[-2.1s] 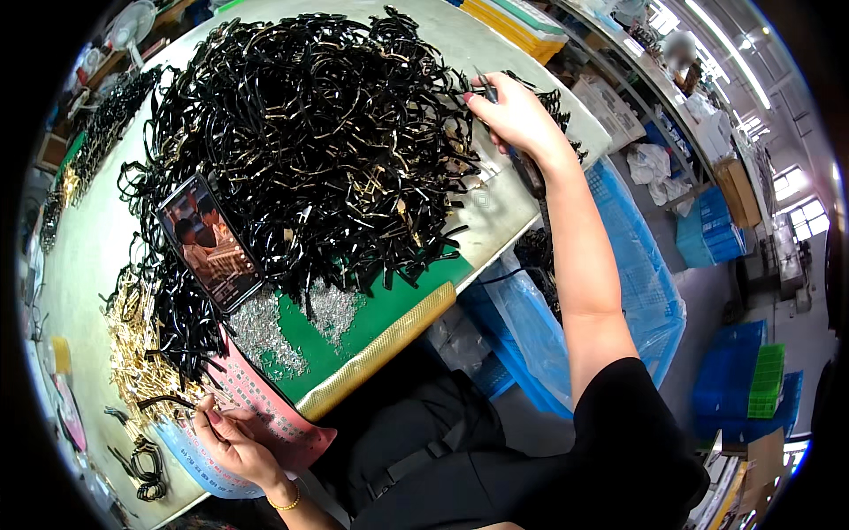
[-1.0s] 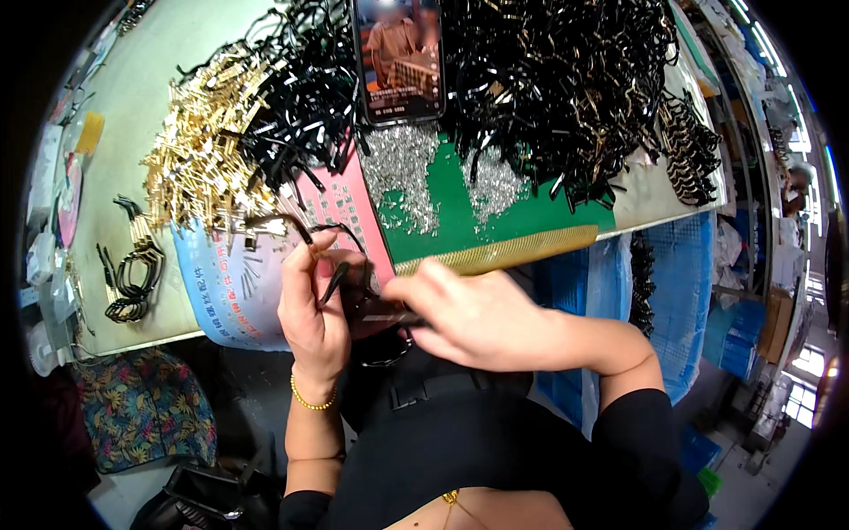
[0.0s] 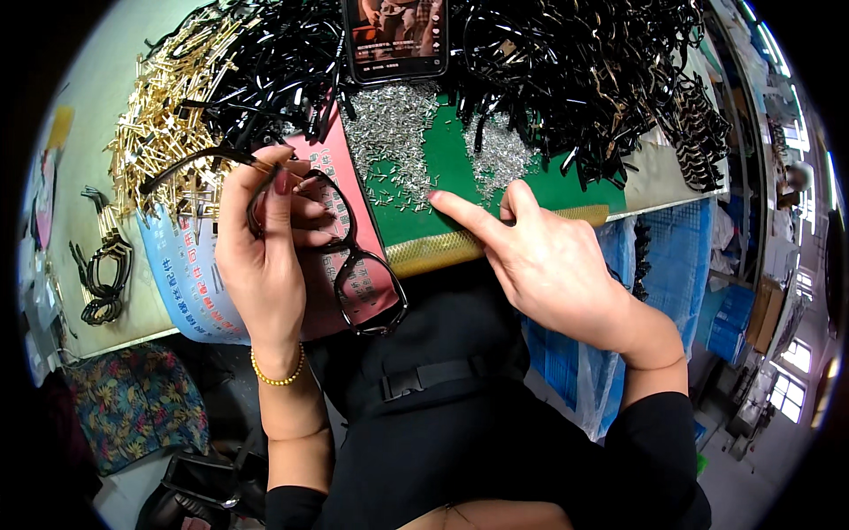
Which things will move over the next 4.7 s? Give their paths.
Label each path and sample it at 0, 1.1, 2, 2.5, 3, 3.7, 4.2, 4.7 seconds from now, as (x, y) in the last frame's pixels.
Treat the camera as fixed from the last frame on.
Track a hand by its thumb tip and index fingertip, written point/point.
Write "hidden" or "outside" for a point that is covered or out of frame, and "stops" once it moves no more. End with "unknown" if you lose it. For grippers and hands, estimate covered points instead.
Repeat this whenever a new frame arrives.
corded electric screwdriver: hidden hidden hidden (441, 222) (444, 238) (468, 223) (475, 219) (481, 216)
black eyeglass front frame: (345, 246) (365, 311) (365, 308) (364, 310) (367, 309) (366, 308) (332, 227) (332, 227)
black and gold temple arm: (212, 152) (286, 184) (292, 170) (296, 163) (295, 151) (294, 147) (235, 95) (235, 95)
black and gold temple arm: (255, 209) (313, 220) (359, 231) (326, 208) (329, 204) (328, 200) (151, 260) hidden
left hand: (272, 180)/(280, 155) (328, 213)/(340, 200) (322, 237)/(345, 209) (331, 216)/(333, 213) (335, 215)/(340, 208) (332, 205)/(335, 188) (148, 272)/(180, 204) (304, 334)/(296, 341)
right hand: (503, 247)/(453, 199) (459, 258)/(391, 231) (458, 264)/(390, 234) (450, 248)/(380, 220) (430, 250)/(374, 221) (430, 223)/(399, 189) (495, 242)/(435, 205) (480, 235)/(419, 203)

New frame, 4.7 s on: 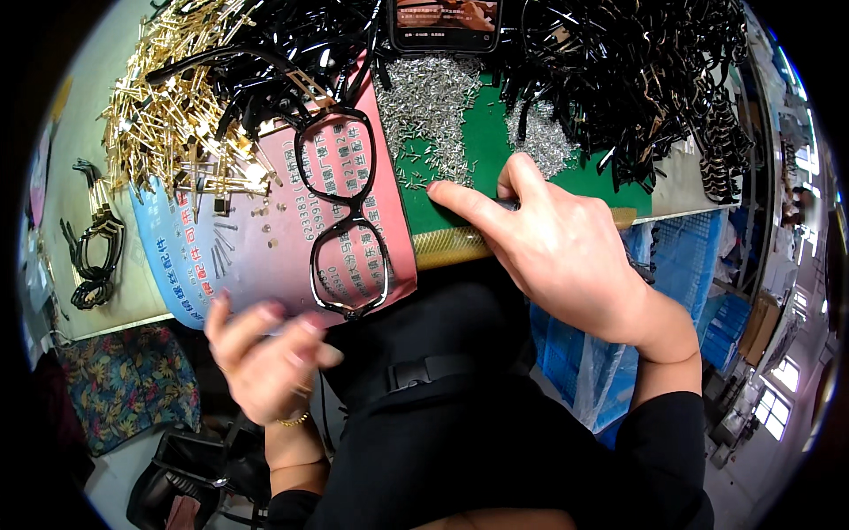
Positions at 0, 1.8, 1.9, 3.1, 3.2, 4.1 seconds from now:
corded electric screwdriver: (517, 209) hidden hidden (560, 205) (558, 205) (527, 243)
black eyeglass front frame: (353, 208) (342, 151) (341, 148) (347, 147) stops
black and gold temple arm: (252, 52) (207, 56) (204, 54) (214, 60) (213, 59) hidden
black and gold temple arm: hidden (314, 318) (313, 331) (281, 274) (325, 350) (309, 328)
left hand: (315, 325)/(306, 335) (347, 264)/(347, 262) (348, 265)/(349, 262) (343, 258)/(348, 255) (360, 260)/(356, 270) (355, 260)/(350, 255)
right hand: (513, 229)/(452, 188) (466, 269)/(405, 239) (466, 270)/(406, 237) (436, 249)/(392, 225) (435, 250)/(393, 224) (452, 250)/(442, 214)

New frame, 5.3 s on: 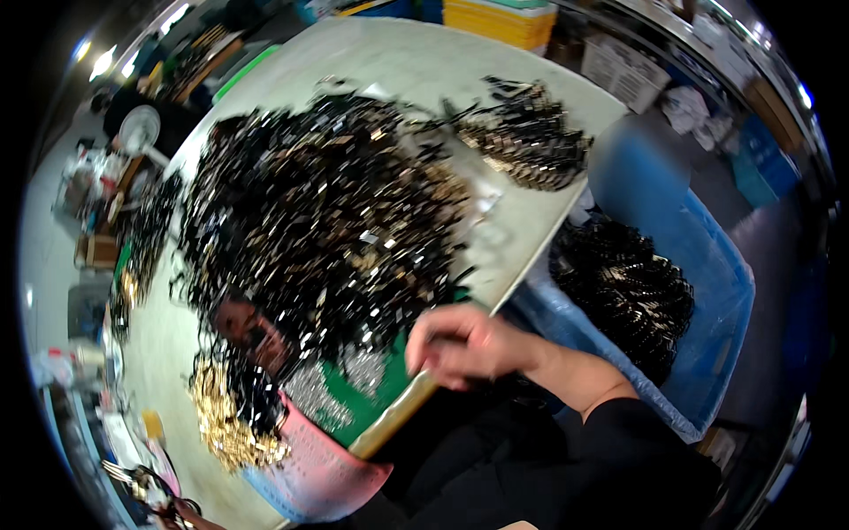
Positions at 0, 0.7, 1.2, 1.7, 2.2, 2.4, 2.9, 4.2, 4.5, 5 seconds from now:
corded electric screwdriver: hidden (563, 235) (559, 247) (554, 247) (519, 158) (532, 138) (493, 294) (484, 355) (429, 342) (447, 328)
small stack of assembled eyeglasses: (153, 493) (493, 113) (477, 111) hidden hidden hidden hidden hidden hidden hidden
left hand: (175, 495)/(160, 509) (527, 94)/(502, 97) (512, 85)/(483, 97) (220, 481)/(225, 467) (254, 487)/(265, 475) (254, 485)/(265, 474) (265, 492)/(276, 476) (375, 187)/(374, 166) (328, 246)/(325, 213) (259, 458)/(256, 453)
right hand: (423, 363)/(414, 365) (567, 180)/(558, 181) (573, 185)/(559, 180) (516, 192)/(505, 176) (444, 115)/(457, 117) (476, 80)/(477, 85) (425, 222)/(417, 189) (450, 364)/(437, 339) (424, 336)/(399, 332) (397, 305)/(399, 299)

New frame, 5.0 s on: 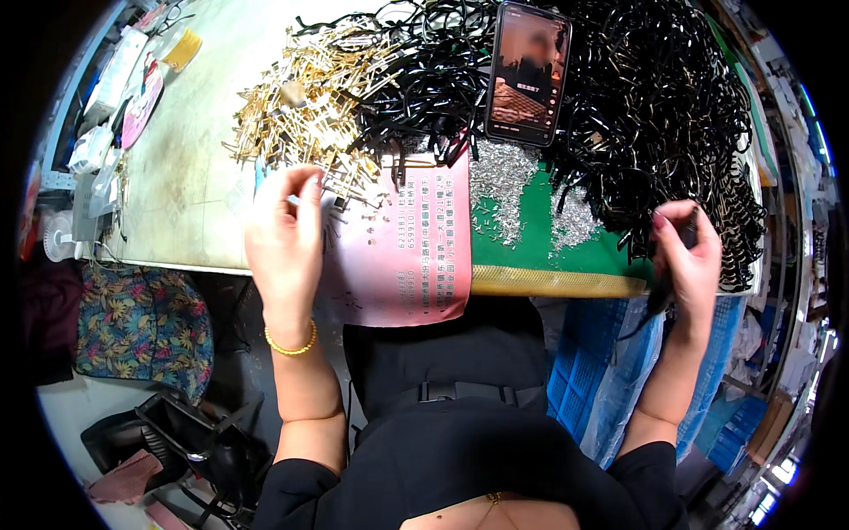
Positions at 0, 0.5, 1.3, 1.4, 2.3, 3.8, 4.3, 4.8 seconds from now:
corded electric screwdriver: (670, 272) (635, 282) (604, 289) (604, 292) (605, 313) (610, 297) (588, 344) (534, 243)
black and gold temple arm: hidden hidden (530, 294) (532, 300) (540, 319) (519, 229) (525, 231) (386, 196)
left hand: (316, 177)/(313, 169) (300, 196)/(301, 159) (512, 305)/(523, 306) (514, 313)/(522, 314) (524, 327)/(532, 326) (504, 271)/(511, 260) (507, 271)/(511, 250) (401, 234)/(389, 195)
right hand: (657, 217)/(658, 215) (613, 275)/(621, 270) (559, 287)/(576, 279) (560, 293)/(569, 283) (559, 315)/(567, 304) (584, 287)/(570, 248) (558, 291)/(532, 251) (510, 249)/(513, 214)

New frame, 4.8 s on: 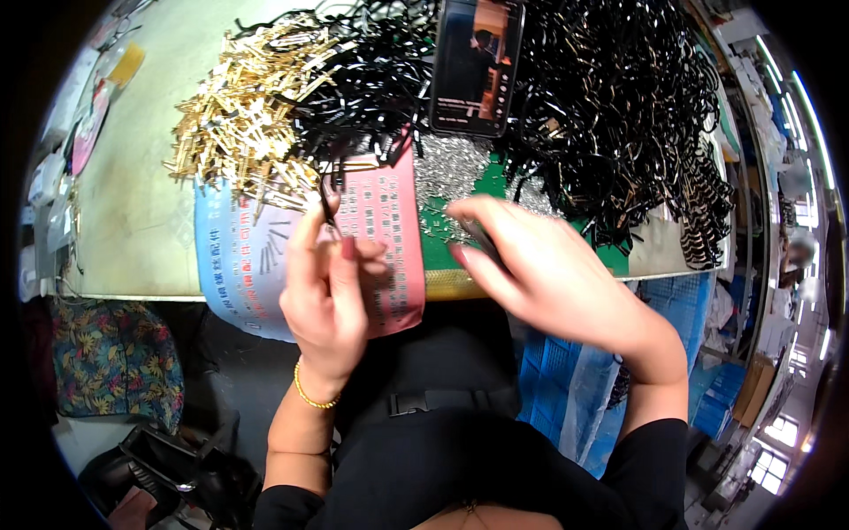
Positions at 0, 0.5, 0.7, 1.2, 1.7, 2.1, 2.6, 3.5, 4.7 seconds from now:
corded electric screwdriver: (491, 245) (368, 141) (545, 235) (590, 275) (576, 293) (560, 302) (562, 313) (565, 335) (457, 317)
black and gold temple arm: (326, 205) (259, 213) (257, 208) (319, 275) (456, 386) (455, 386) (414, 337) (440, 327) (258, 363)
black and gold temple arm: hidden hidden hidden hidden (545, 286) (521, 284) (503, 235) (495, 223) (237, 243)
left hand: (345, 246)/(330, 204) (250, 200)/(243, 199) (256, 202)/(245, 204) (333, 241)/(335, 240) (483, 322)/(499, 302) (475, 321)/(487, 305) (483, 274)/(492, 254) (473, 275)/(479, 253) (303, 270)/(308, 227)
right hand: (464, 253)/(466, 215) (349, 156)/(364, 136) (504, 238)/(523, 229) (565, 266)/(573, 262) (529, 289)/(537, 281) (524, 304)/(532, 274) (554, 288)/(533, 257) (522, 292)/(498, 252) (430, 325)/(428, 298)

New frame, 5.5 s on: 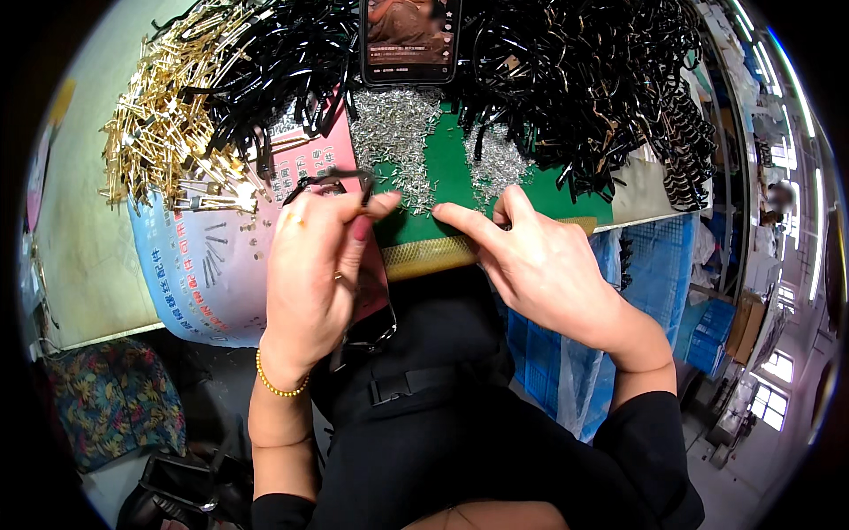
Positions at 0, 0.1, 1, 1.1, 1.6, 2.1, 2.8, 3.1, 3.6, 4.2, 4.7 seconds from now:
corded electric screwdriver: hidden hidden hidden hidden hidden (441, 231) (472, 228) (475, 225) (480, 221) hidden hidden
black eyeglass front frame: (352, 265) (354, 265) (365, 308) (363, 310) (367, 310) (369, 313) (322, 225) (327, 223) (327, 223) (316, 184) (316, 183)
black and gold temple arm: (271, 356) (277, 351) (304, 192) (302, 192) (316, 181) (332, 170) (250, 111) (167, 203) (231, 294) (318, 379) (298, 370)
black and gold temple arm: (338, 175) (260, 190) (309, 160) (305, 161) (304, 154) (304, 147) (253, 67) (247, 77) (247, 77) (220, 66) (222, 63)
left hand: (365, 220)/(373, 208) (317, 212)/(334, 203) (333, 211)/(341, 194) (330, 212)/(340, 194) (333, 223)/(337, 202) (337, 212)/(337, 196) (274, 129)/(269, 95) (192, 214)/(205, 176) (265, 307)/(258, 297) (353, 301)/(331, 299) (346, 300)/(324, 296)
right hand: (495, 253)/(444, 208) (495, 249)/(439, 201) (458, 258)/(388, 229) unknown

